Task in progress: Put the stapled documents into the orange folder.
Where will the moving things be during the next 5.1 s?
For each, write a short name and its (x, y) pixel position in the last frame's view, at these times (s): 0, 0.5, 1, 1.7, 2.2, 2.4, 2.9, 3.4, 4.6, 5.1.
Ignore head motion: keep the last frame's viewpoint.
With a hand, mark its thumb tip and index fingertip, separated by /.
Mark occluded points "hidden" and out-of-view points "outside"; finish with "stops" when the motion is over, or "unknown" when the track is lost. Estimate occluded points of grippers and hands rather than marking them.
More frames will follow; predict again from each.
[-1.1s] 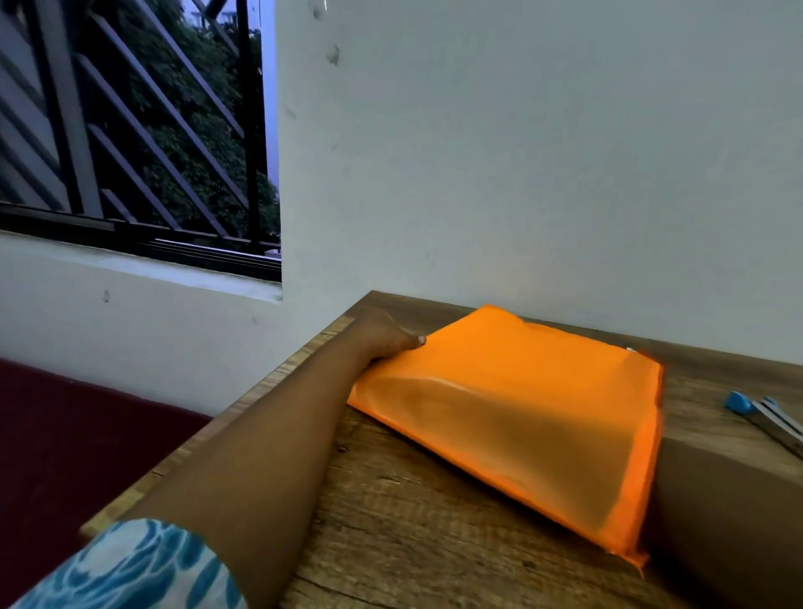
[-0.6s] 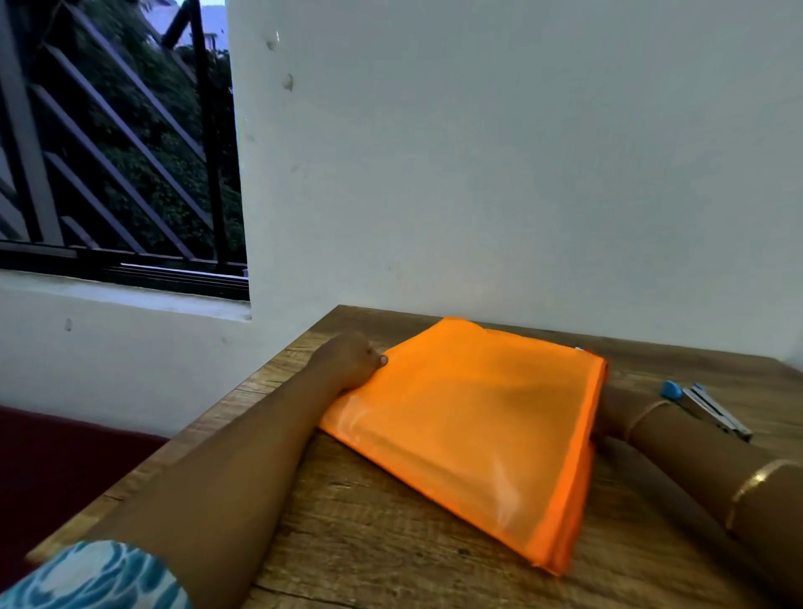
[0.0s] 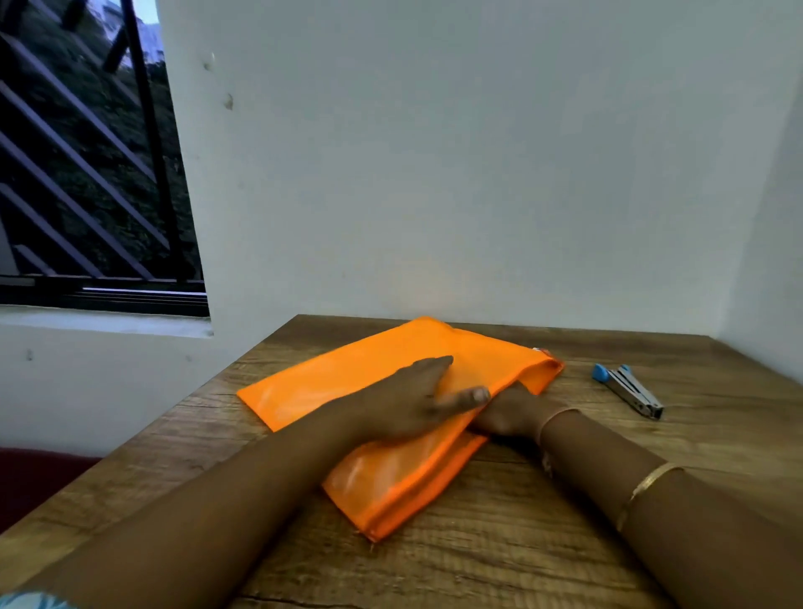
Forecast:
orange zip folder: (395, 408) (388, 393) (410, 367) (392, 363) (390, 359) (386, 360) (387, 362) (402, 362) (413, 364) (403, 358)
left hand: (482, 398)/(455, 356) (466, 438)/(480, 377) (354, 405)/(413, 393) (501, 413)/(493, 407) (489, 372)/(485, 380) (488, 367)/(487, 372) (484, 386)/(474, 393) (368, 356)/(345, 361) (278, 390)/(300, 351) (336, 405)/(341, 404)
right hand: (426, 408)/(430, 375) (549, 343)/(552, 359) (515, 369)/(511, 360) (506, 376)/(510, 410) (488, 379)/(487, 401) (480, 377)/(471, 401) (504, 399)/(509, 406) (514, 406)/(516, 414) (534, 396)/(535, 410) (518, 373)/(514, 371)

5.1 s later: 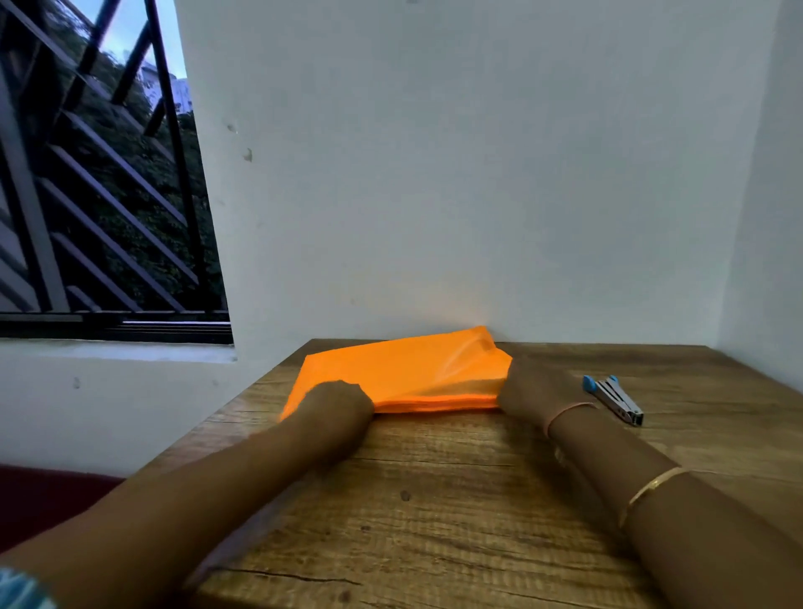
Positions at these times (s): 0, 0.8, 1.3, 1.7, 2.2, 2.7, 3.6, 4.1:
orange zip folder: (401, 374) (408, 420) (446, 418) (450, 418) (441, 420) stops
left hand: (342, 418)/(347, 417) (390, 386)/(377, 372) (443, 394)/(394, 372) (447, 394)/(388, 375) (442, 402)/(385, 386) (432, 404)/(383, 391) (441, 360)/(411, 351) (390, 375)/(373, 367)
right hand: (510, 385)/(507, 384) (423, 405)/(437, 377) (473, 410)/(492, 380) (559, 381)/(571, 366) (546, 372)/(561, 375) (469, 413)/(487, 386) (455, 419)/(470, 385) (460, 412)/(473, 383)

